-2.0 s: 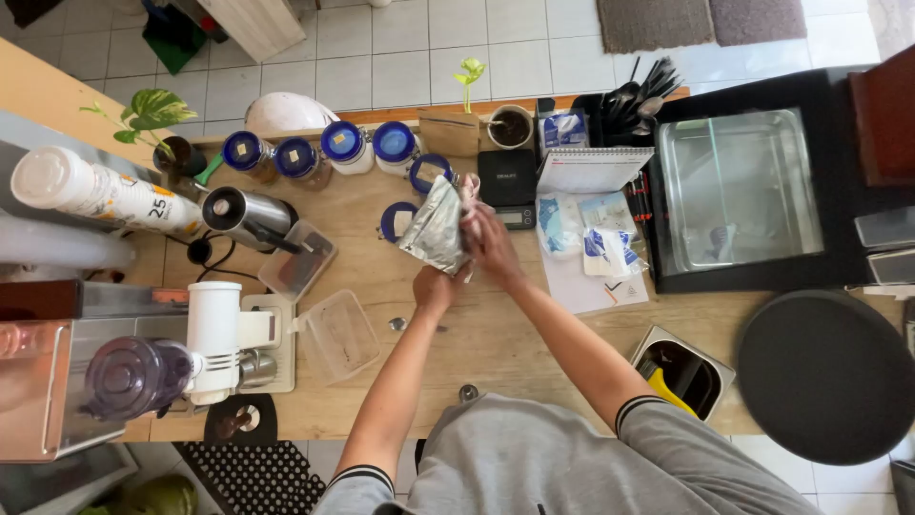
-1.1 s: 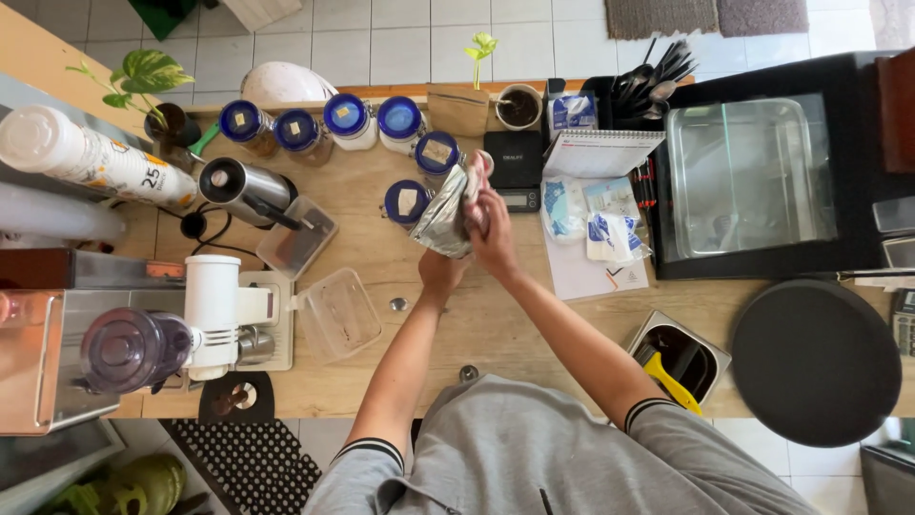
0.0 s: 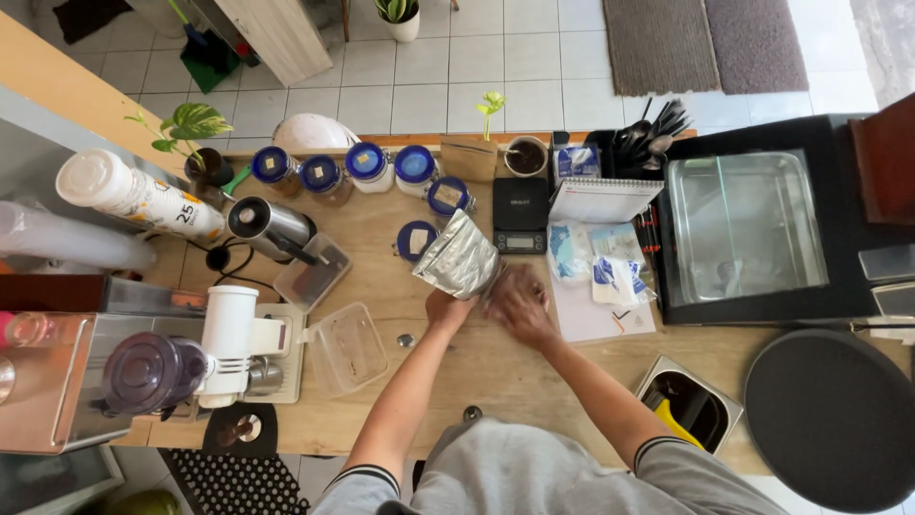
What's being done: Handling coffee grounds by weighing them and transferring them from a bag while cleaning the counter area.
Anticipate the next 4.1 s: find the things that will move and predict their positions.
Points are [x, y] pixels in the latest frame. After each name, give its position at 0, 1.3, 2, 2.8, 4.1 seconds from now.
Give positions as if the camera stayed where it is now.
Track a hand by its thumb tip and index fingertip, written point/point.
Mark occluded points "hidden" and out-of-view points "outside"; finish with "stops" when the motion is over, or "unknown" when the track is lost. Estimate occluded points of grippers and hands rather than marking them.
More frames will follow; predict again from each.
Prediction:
silver foil coffee bag: [459, 257] [457, 262] [460, 274] stops
red and white checkered cloth: [515, 289] [539, 309] [533, 297] [521, 305] [572, 329]
left hand: [481, 299]/[461, 287] [484, 309]/[460, 294] [482, 325]/[461, 313] stops
right hand: [493, 314]/[493, 289] [521, 330]/[527, 298] [514, 317]/[513, 290] [517, 333]/[499, 311] [566, 353]/[555, 319]

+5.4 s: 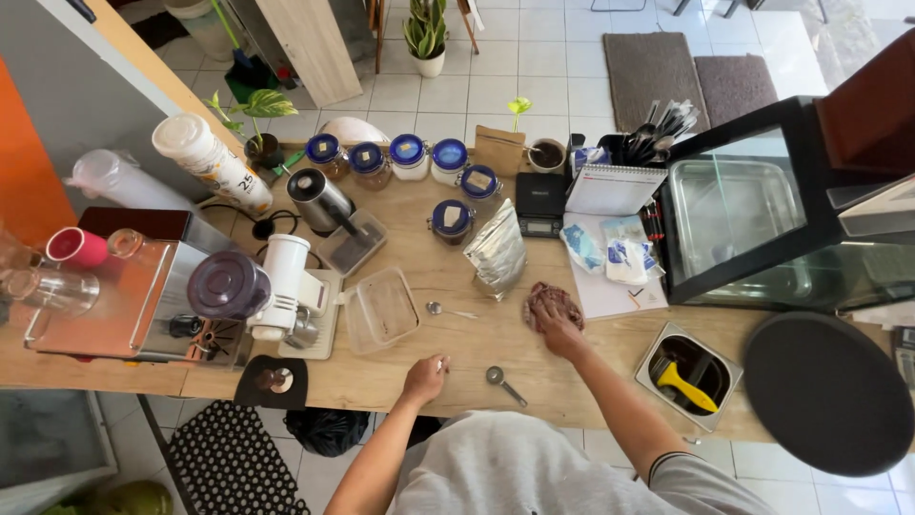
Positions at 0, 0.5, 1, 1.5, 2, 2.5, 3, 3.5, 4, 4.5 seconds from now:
red and white checkered cloth: [552, 308] [503, 310] [579, 367] [554, 388] [603, 413] [624, 400] [639, 385] [628, 390] [591, 388] [602, 343]
metal measuring scoop: [497, 378] [497, 378] [497, 378] [497, 378] [497, 378] [497, 378] [497, 378] [497, 378] [525, 345] [514, 344]
left hand: [448, 361]/[447, 373] [402, 371]/[400, 381] [377, 373]/[373, 385] [394, 376]/[387, 383] [480, 411]/[479, 409] [541, 393]/[544, 387] [548, 379]/[545, 378] [527, 382]/[548, 380] [512, 355]/[527, 352] [487, 349]/[468, 357]
right hand: [551, 332]/[532, 301] [483, 331]/[485, 304] [555, 372]/[572, 348] [532, 396]/[542, 368] [578, 418]/[592, 387] [610, 420]/[608, 379] [634, 399]/[623, 362] [605, 413]/[609, 373] [570, 390]/[576, 365] [585, 335]/[596, 319]

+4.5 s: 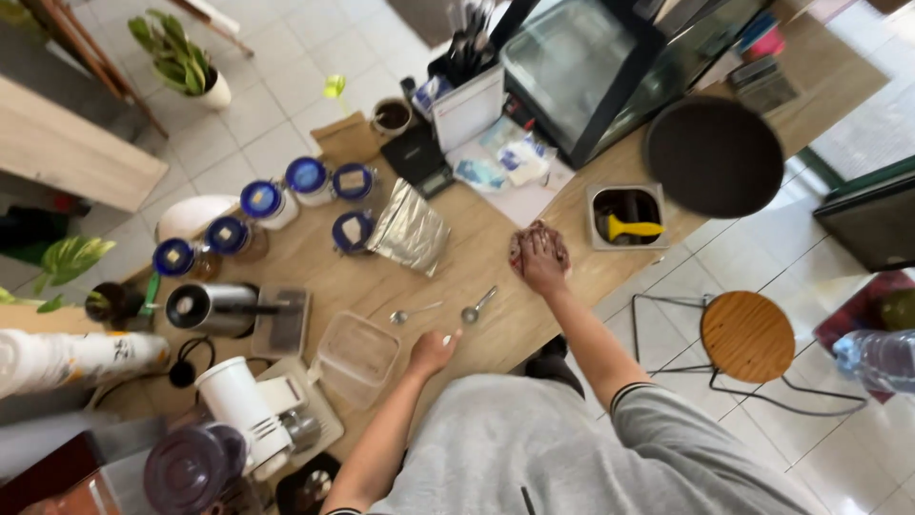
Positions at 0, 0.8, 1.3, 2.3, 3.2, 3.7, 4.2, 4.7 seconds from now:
red and white checkered cloth: [539, 252] [515, 264] [567, 261] [506, 345] [578, 303] [647, 257] [668, 215] [637, 200]
metal measuring scoop: [473, 310] [459, 334] [456, 321] [437, 305] [452, 305] stops
square steel knock box: [626, 216] [626, 216] [626, 216] [626, 216] [626, 216] [620, 207] [606, 215] [596, 215]
left hand: [456, 334]/[446, 352] [461, 349]/[442, 352] [460, 334]/[442, 346] [446, 312]/[434, 340] [566, 271]/[553, 290] [595, 225]/[578, 236] [575, 238]/[573, 255] [570, 242]/[567, 257]
right hand: [522, 256]/[520, 236] [497, 264]/[499, 245] [549, 262]/[548, 243] [496, 365]/[482, 355] [568, 317]/[555, 302] [641, 268]/[624, 257] [661, 241]/[644, 212] [633, 224]/[617, 206]

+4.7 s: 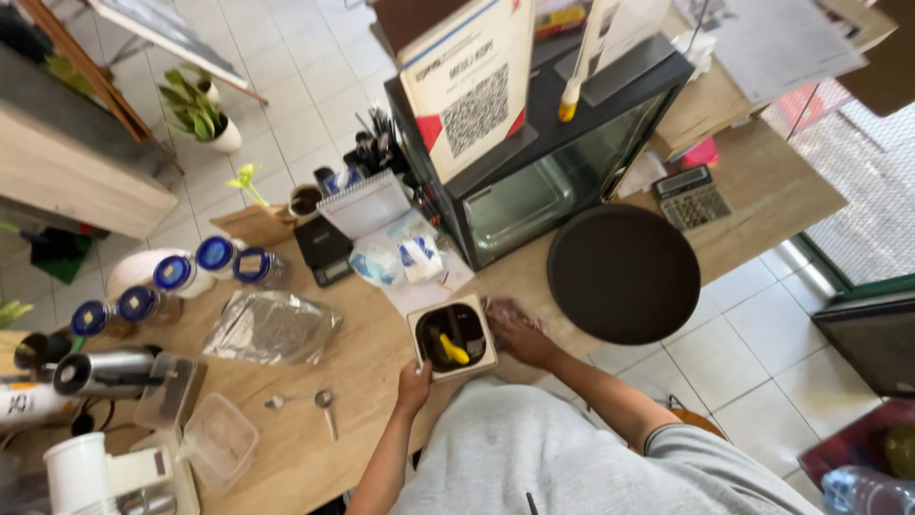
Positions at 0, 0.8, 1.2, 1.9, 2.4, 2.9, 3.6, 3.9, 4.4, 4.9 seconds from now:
red and white checkered cloth: [510, 323] [532, 311] [532, 326] [447, 413] [452, 404] [412, 389] [316, 407] [344, 392] [348, 386] [353, 387]
metal measuring scoop: [325, 402] [325, 402] [325, 402] [325, 402] [325, 402] [319, 390] stops
square steel knock box: [453, 338] [449, 338] [447, 340] [457, 328] [468, 318] stops
yellow-handled brush: [453, 349] [453, 349] [453, 349] [453, 349] [453, 349] [453, 349] [474, 335] [445, 333] [390, 362] [408, 356]
left hand: [430, 359]/[429, 373] [429, 362]/[426, 370] [426, 362]/[422, 370] [443, 361]/[433, 372] [378, 405]/[378, 421] [316, 413]/[312, 421] [325, 422]/[319, 401] [357, 419]/[365, 395] [360, 411]/[367, 390] [368, 409]/[373, 385]
right hand: [503, 348]/[488, 327] [519, 327]/[520, 306] [523, 344]/[518, 320] [438, 422]/[438, 404] [448, 427]/[448, 393] [417, 402]/[412, 378] [477, 337]/[492, 325] [443, 342]/[450, 336] [387, 381]/[383, 365] [397, 371]/[400, 360]

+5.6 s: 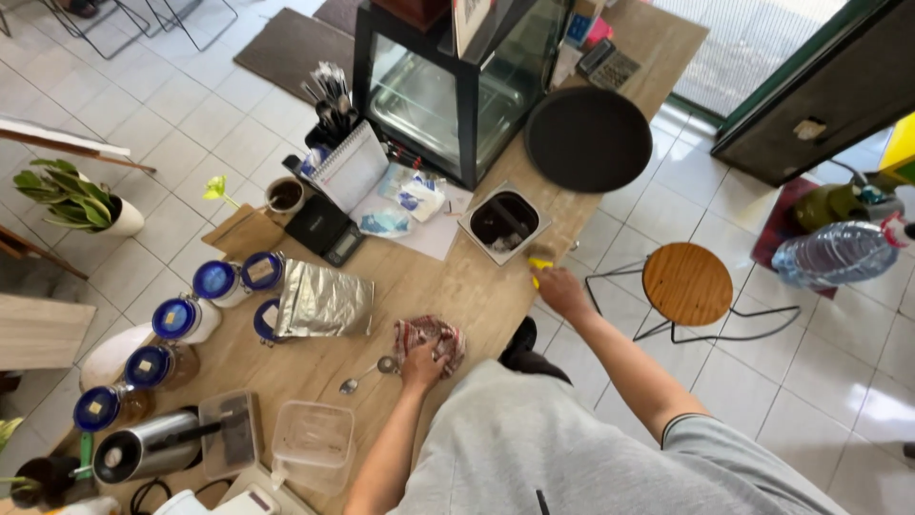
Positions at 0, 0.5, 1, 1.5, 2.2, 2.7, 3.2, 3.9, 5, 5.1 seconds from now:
square steel knock box: [505, 222] [505, 222] [505, 222] [516, 215] [502, 231] [498, 238] [493, 254] [481, 277] [465, 273] [465, 273]
yellow-handled brush: [539, 265] [559, 240] [560, 194] [539, 167] [531, 170] [529, 169] [528, 171] [531, 191] [528, 250] [529, 252]
left hand: [449, 359]/[437, 341] [448, 355]/[437, 340] [492, 306]/[479, 311] [517, 245]/[505, 265] [497, 248]/[489, 260] [490, 256]/[486, 267] [485, 270]/[485, 286] [464, 287]/[465, 312] [442, 334]/[450, 342] [442, 337]/[449, 344]
right hand: [541, 280]/[530, 268] [561, 250]/[554, 241] [563, 202]/[557, 195] [541, 168]/[535, 169] [534, 177]/[530, 167] [531, 178]/[527, 169] [532, 184]/[527, 173] [535, 199]/[529, 193] [525, 250]/[527, 249] [526, 257]/[528, 249]

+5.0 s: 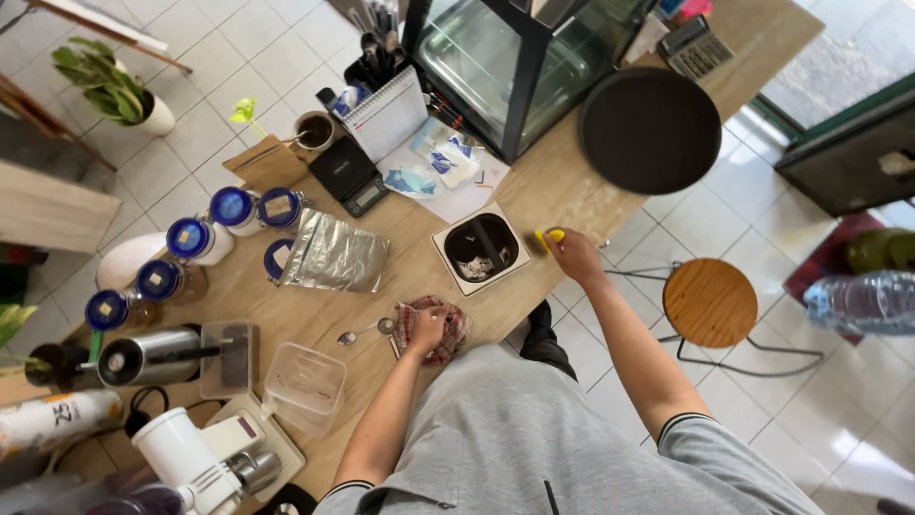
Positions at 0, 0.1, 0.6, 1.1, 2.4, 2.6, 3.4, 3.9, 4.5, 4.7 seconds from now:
square steel knock box: [480, 248] [480, 248] [480, 248] [480, 248] [569, 221] [575, 215] [585, 204] stops
yellow-handled brush: [548, 237] [549, 240] [569, 242] [585, 200] [567, 146] [542, 161] [520, 232] [513, 248] [512, 243] [519, 231]
left hand: [446, 305]/[453, 314] [446, 308]/[451, 316] [443, 306]/[449, 313] [451, 275]/[457, 302] [566, 239]/[552, 243] [579, 220]/[555, 232] [482, 325]/[474, 298] [455, 319]/[462, 313] stops
right hand: [544, 238]/[547, 236] [545, 245]/[548, 237] [563, 252]/[569, 245] [584, 208]/[585, 197] [563, 150]/[571, 151] [544, 166]/[545, 163] [525, 241]/[517, 230] [521, 264]/[511, 246] [512, 255]/[507, 241] [520, 241]/[514, 228]

